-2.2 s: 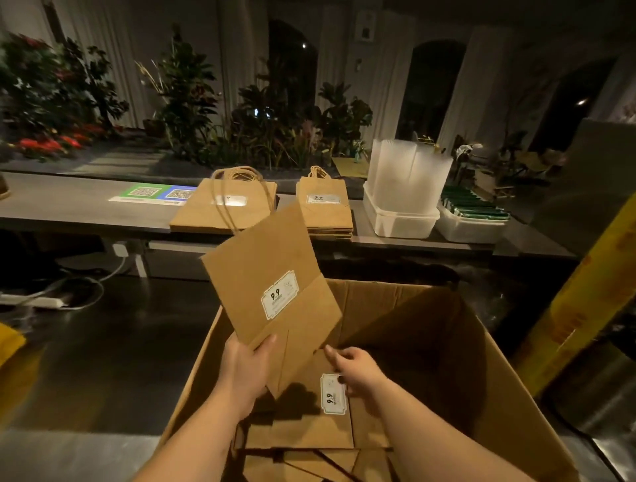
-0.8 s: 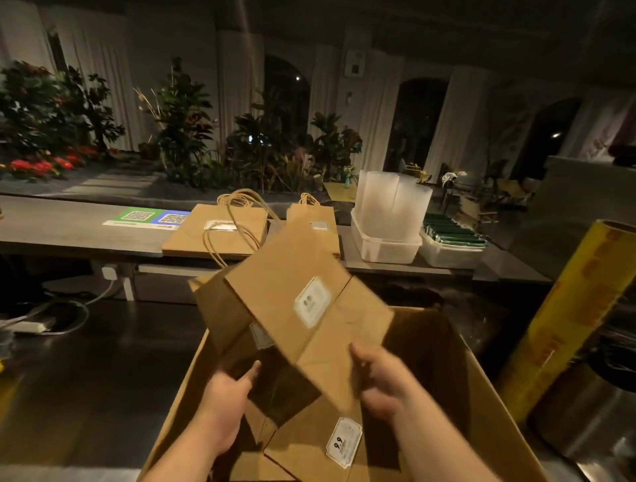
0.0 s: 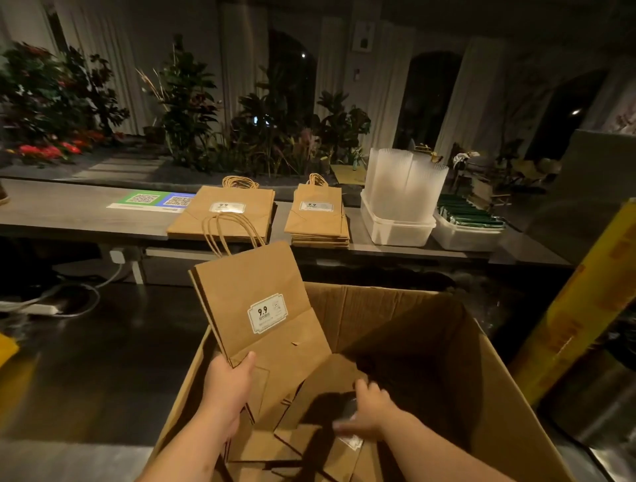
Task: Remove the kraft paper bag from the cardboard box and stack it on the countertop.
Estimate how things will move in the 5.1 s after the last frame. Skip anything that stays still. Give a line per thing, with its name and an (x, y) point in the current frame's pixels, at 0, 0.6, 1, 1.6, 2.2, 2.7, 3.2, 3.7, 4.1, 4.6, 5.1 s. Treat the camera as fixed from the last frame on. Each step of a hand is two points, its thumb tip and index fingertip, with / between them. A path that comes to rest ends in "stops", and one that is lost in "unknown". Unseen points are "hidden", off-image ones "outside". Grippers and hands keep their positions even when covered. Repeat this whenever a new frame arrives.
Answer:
stack of kraft paper bags: (260, 320) (252, 317) (242, 317) (285, 322) (303, 356) (274, 327) (265, 317) (299, 303) (311, 375) (276, 318) (275, 321)
kraft paper bag: (264, 318) (256, 314) (246, 314) hidden hidden hidden hidden hidden hidden hidden hidden
kraft paper bag: (328, 417) (320, 412) (351, 376) (309, 345) (313, 365) (277, 327) (268, 318) (304, 293) hidden hidden hidden
kraft paper bag: hidden hidden hidden hidden hidden (314, 422) (303, 410) (334, 377) (332, 391) (280, 319) (278, 322)
kraft paper bag: hidden hidden hidden hidden hidden hidden hidden (308, 431) (308, 431) (308, 431) (308, 406)
left hand: (255, 351)/(249, 340) (242, 344)/(217, 324) (234, 340)/(218, 324) (291, 346)/(263, 318) (268, 346)/(283, 340) (250, 349)/(234, 322) (245, 346)/(228, 319) (271, 355)/(268, 315) (300, 372)/(290, 343) (254, 341)/(243, 321) (252, 341)/(242, 319)
right hand: (330, 418)/(359, 378) (344, 452)/(326, 408) (380, 391)/(369, 382) (274, 327)/(278, 296) (329, 349)/(358, 344) (342, 340)/(344, 328) (343, 435)/(337, 424) (337, 316)/(325, 312) (314, 308)/(309, 298) (337, 345)/(340, 335) (346, 443)/(340, 423)

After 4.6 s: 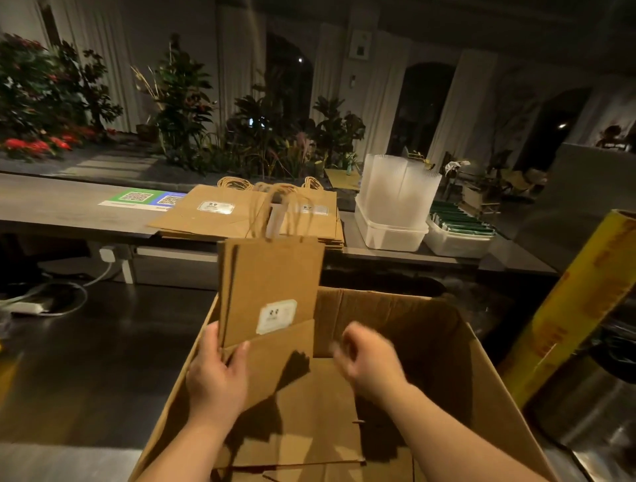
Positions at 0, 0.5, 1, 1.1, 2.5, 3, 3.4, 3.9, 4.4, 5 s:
stack of kraft paper bags: (269, 320) (268, 322) (277, 325) (291, 327) (278, 320) (276, 320) (288, 322) (274, 333) hidden hidden
kraft paper bag: (274, 320) (272, 323) (279, 325) (293, 329) hidden hidden hidden hidden hidden hidden
kraft paper bag: (303, 419) (299, 409) (308, 393) (321, 379) (285, 316) (281, 317) (293, 323) hidden hidden hidden
kraft paper bag: hidden hidden (313, 437) (313, 437) (298, 423) (309, 399) (349, 372) (316, 354) hidden hidden
kraft paper bag: hidden hidden hidden hidden hidden hidden hidden hidden (318, 420) (337, 398)
left hand: (247, 342)/(237, 323) (244, 343)/(235, 321) (252, 354)/(265, 336) (260, 354)/(274, 336) (256, 352)/(264, 333) (255, 354)/(266, 340) (265, 361)/(275, 344) (277, 383)/(277, 351) unknown
right hand: (330, 347)/(333, 338) (336, 446)/(330, 426) (353, 370)/(341, 363) (349, 344)/(338, 341) (335, 447)/(311, 404) (342, 418)/(334, 411) (341, 343)/(338, 338) (293, 331)/(277, 313) unknown

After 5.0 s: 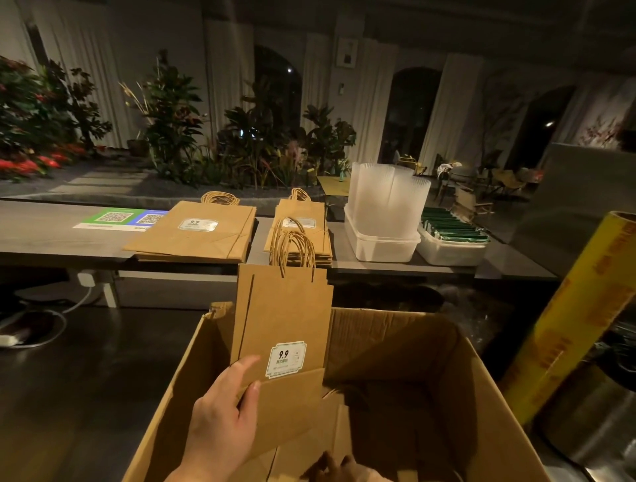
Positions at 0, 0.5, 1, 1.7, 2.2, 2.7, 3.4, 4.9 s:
stack of kraft paper bags: hidden (277, 354) (259, 353) (262, 346) (264, 337) (267, 345) (265, 358) (276, 347)
kraft paper bag: (330, 428) (347, 405) (316, 361) (267, 344) (268, 337) (271, 343) hidden hidden
kraft paper bag: hidden (302, 469) (302, 469) (302, 469) (302, 464) (302, 460) (302, 379) (281, 347)

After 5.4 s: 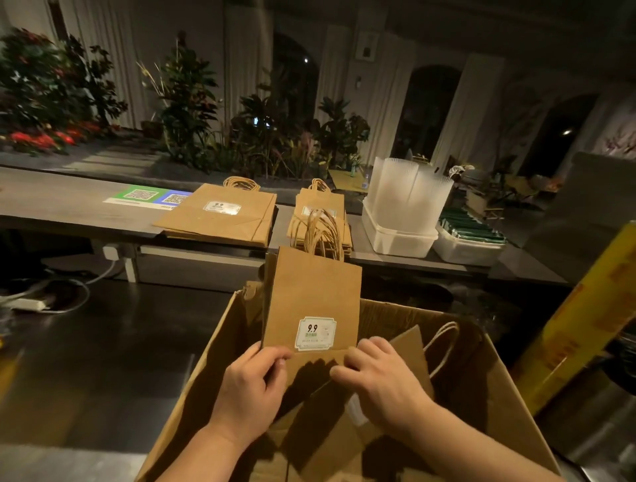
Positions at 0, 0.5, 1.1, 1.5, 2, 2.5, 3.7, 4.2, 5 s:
stack of kraft paper bags: (310, 331) (316, 349) (328, 356) (254, 286) (179, 318) (177, 320) (187, 308) (215, 114) (223, 203)
kraft paper bag: (356, 407) (337, 354) (335, 358) (256, 286) (179, 322) (176, 324) (186, 311) (215, 114) (225, 199)
left hand: (282, 362)/(295, 352) (291, 391)/(298, 360) (300, 373)/(272, 309) (197, 302)/(173, 258) (122, 354)/(91, 305) (125, 345)/(76, 292) (150, 350)/(128, 315) (167, 153)/(158, 138) (184, 201)/(181, 203)
right hand: (347, 403)/(333, 382) (299, 351)/(291, 334) (363, 370)/(368, 372) (312, 280)/(312, 261) (228, 311)/(242, 285) (228, 321)/(245, 291) (230, 340)/(252, 308) (247, 158)/(257, 142) (254, 211)/(257, 217)

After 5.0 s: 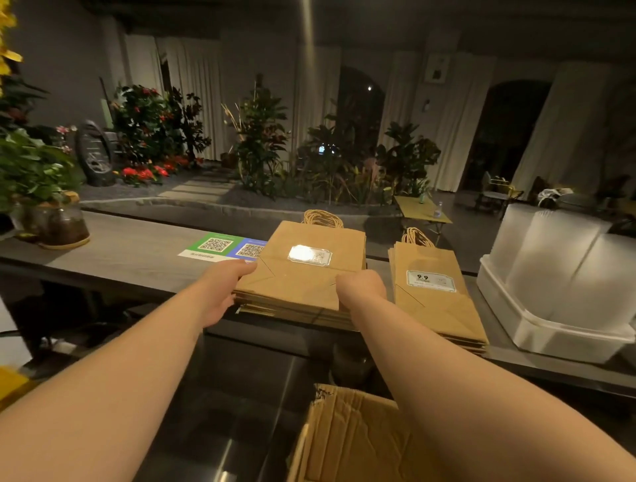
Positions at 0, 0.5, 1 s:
left hand: (262, 266)/(258, 265) (256, 309)/(257, 271) (259, 310)/(257, 275)
right hand: (343, 278)/(345, 285) (322, 297)/(344, 281) (341, 328)/(358, 279)

